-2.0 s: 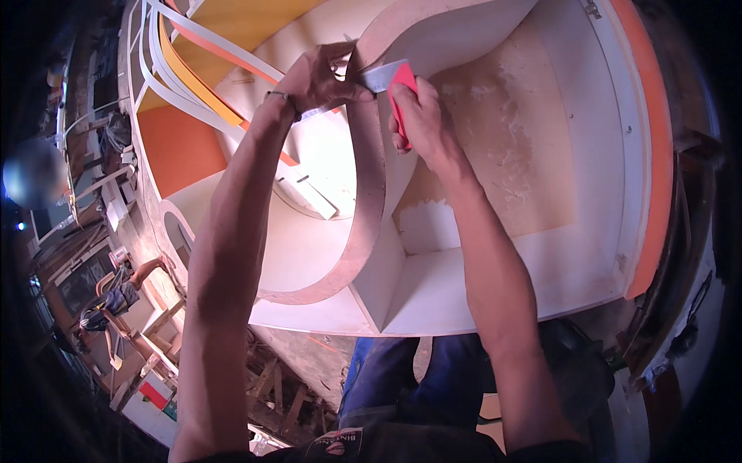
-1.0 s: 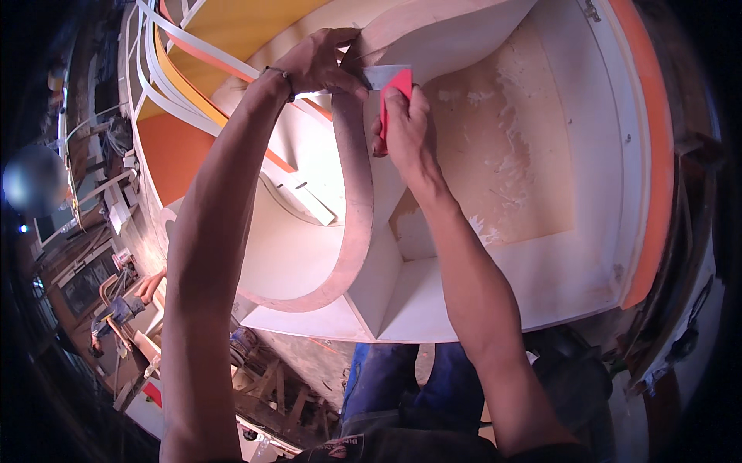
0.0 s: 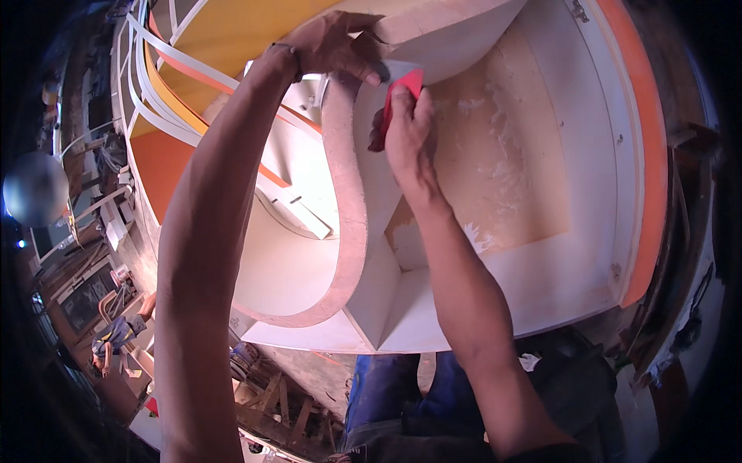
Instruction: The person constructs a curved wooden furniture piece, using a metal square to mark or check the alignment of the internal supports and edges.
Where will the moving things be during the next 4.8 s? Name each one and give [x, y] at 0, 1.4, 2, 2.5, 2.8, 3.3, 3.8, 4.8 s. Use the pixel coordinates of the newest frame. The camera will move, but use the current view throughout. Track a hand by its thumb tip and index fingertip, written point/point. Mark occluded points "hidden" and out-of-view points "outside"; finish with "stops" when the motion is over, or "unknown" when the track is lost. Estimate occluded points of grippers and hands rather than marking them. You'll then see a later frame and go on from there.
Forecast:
metal square with red handle: [395, 73] [425, 35] [454, 35] [441, 25] [446, 31] [463, 22] [464, 17] [486, 13]
left hand: [374, 83]/[383, 29] [401, 52]/[412, 20] [428, 51]/[426, 7] [424, 33]/[422, 13] [422, 29]/outside [445, 37]/[431, 15] [447, 30]/[443, 5] [482, 29]/[456, 9]
right hand: [400, 85]/[394, 93] [436, 46]/[429, 58] [475, 49]/[464, 59] [463, 36]/[456, 48] [468, 42]/[459, 52] [491, 37]/[480, 49] [488, 28]/[477, 41] [510, 25]/[498, 38]

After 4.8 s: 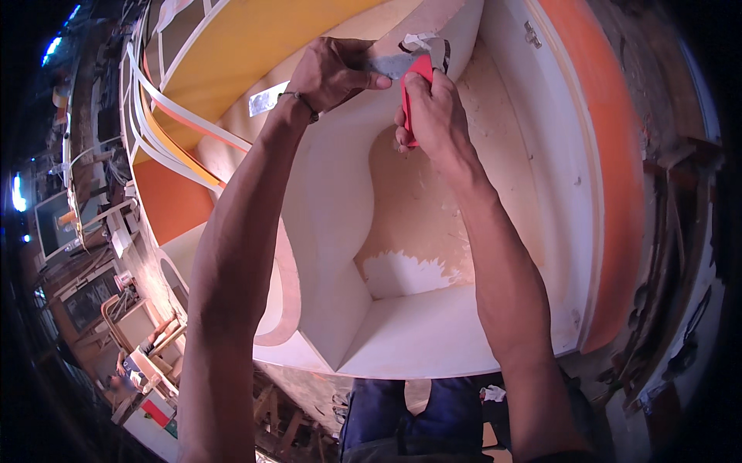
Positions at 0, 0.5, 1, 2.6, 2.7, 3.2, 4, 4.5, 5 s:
metal square with red handle: [394, 66] [417, 53] [405, 45] [469, 11] [459, 4] outside [453, 361] [469, 380] [449, 385]
left hand: [388, 86]/[370, 64] [405, 71]/[395, 42] [401, 63]/[387, 40] [458, 23]/[428, 10] [455, 17]/[421, 4] [457, 12]/outside [332, 396]/[330, 391] [336, 410]/[337, 410] [357, 406]/[353, 404]
right hand: [414, 77]/[408, 91] [437, 69]/[427, 83] [429, 54]/[422, 71] [484, 15]/[478, 28] [481, 9]/[477, 20] outside/[475, 14] [507, 360]/[501, 365] [511, 396]/[504, 402] [482, 397]/[484, 400]

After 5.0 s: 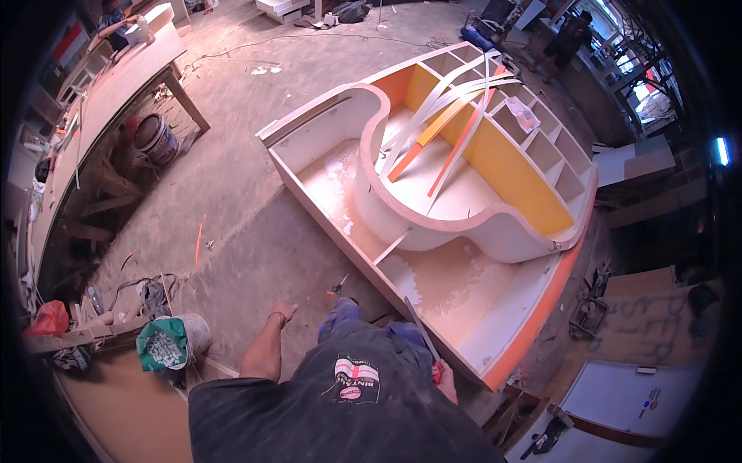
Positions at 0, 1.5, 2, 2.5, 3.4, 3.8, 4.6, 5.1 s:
metal square with red handle: [425, 338] [409, 344] [406, 339] [402, 317] [378, 310] [353, 279] [266, 163] [256, 140]
right hand: [441, 356]/[436, 362] [425, 363]/[423, 367] [424, 357]/[421, 361] [425, 330]/[423, 335] [401, 314]/[400, 319] [377, 298]/[370, 300] [289, 164]/[278, 170] [256, 152]/[253, 155]

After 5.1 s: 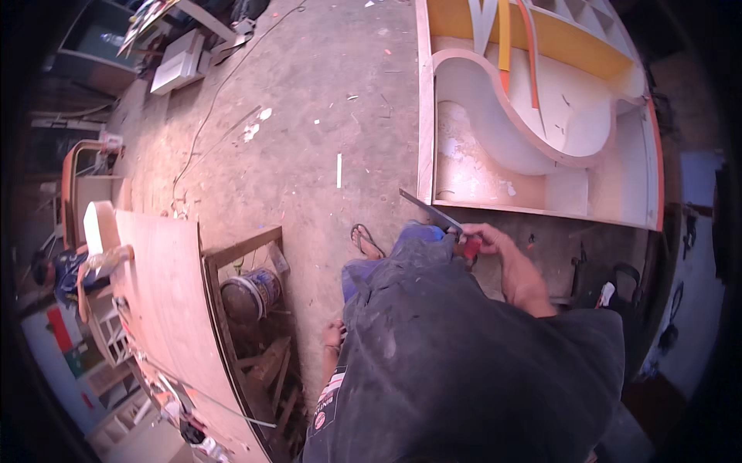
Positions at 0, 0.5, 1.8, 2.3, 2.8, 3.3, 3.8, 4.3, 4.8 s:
metal square with red handle: [439, 215] [474, 259] [367, 170] [338, 117] [343, 109] [339, 116] [340, 123] [351, 127] hidden
left hand: [342, 316]/[345, 322] [272, 218]/[274, 221] [419, 52]/[434, 42] [429, 60]/[435, 49] [428, 64]/[436, 46] [422, 62]/[431, 48] [423, 63]/[433, 43] [417, 70]/[413, 63] [414, 71]/[416, 53]
right hand: [464, 229]/[454, 232] [455, 266]/[447, 273] [353, 154]/[341, 151] [332, 116]/[333, 123] [340, 119]/[343, 123] [338, 118]/[336, 122] [337, 120]/[336, 121] [342, 121]/[342, 124] [356, 132]/[348, 128]

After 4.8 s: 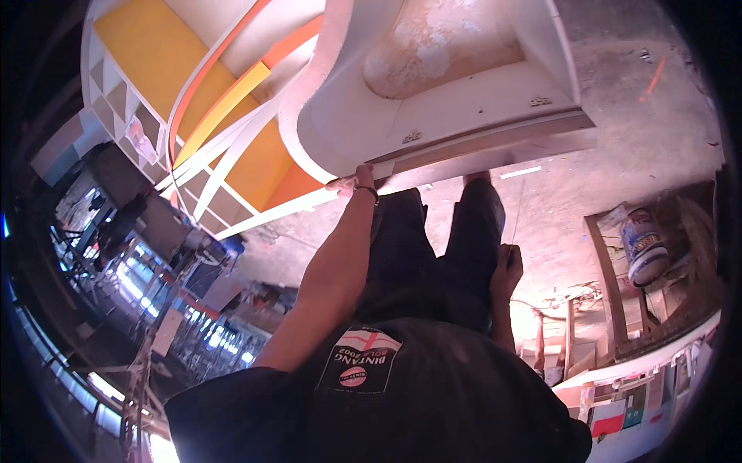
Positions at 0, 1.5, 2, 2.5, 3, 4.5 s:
left hand: [365, 169]/[339, 181] [385, 179]/[392, 158] [378, 175]/[387, 148] [391, 179]/[391, 150] [385, 166]/[392, 139] [533, 114]/[522, 81]
right hand: [505, 244]/[501, 251] [472, 317]/[463, 317] [466, 314]/[456, 314] [463, 314]/[453, 314] [462, 310]/[451, 309] [614, 271]/[601, 269]

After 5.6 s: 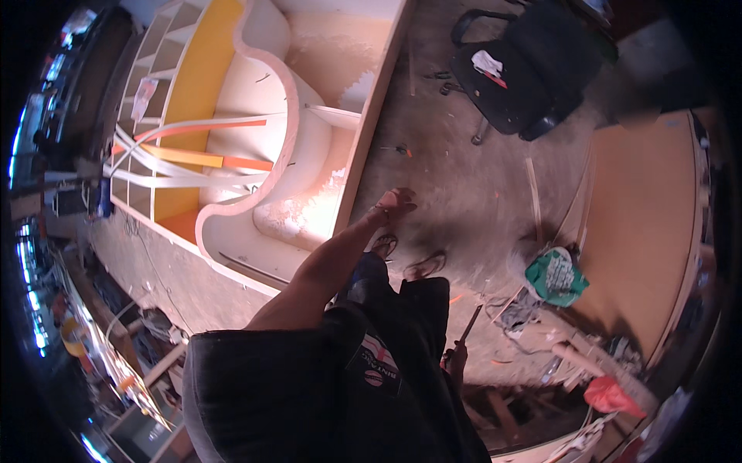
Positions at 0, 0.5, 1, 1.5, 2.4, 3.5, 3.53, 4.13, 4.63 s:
metal square with red handle: [467, 331] [499, 222] [511, 103] [531, 67] outside outside outside outside outside
left hand: [414, 209]/[413, 201] [351, 254]/[339, 249] [372, 188]/[364, 181] [375, 49]/[368, 55] [401, 8]/[399, 15] outside outside outside outside
right hand: [462, 341]/[453, 342] [515, 265]/[515, 271] [515, 108]/[514, 114] [539, 75]/[537, 79] outside outside outside outside outside

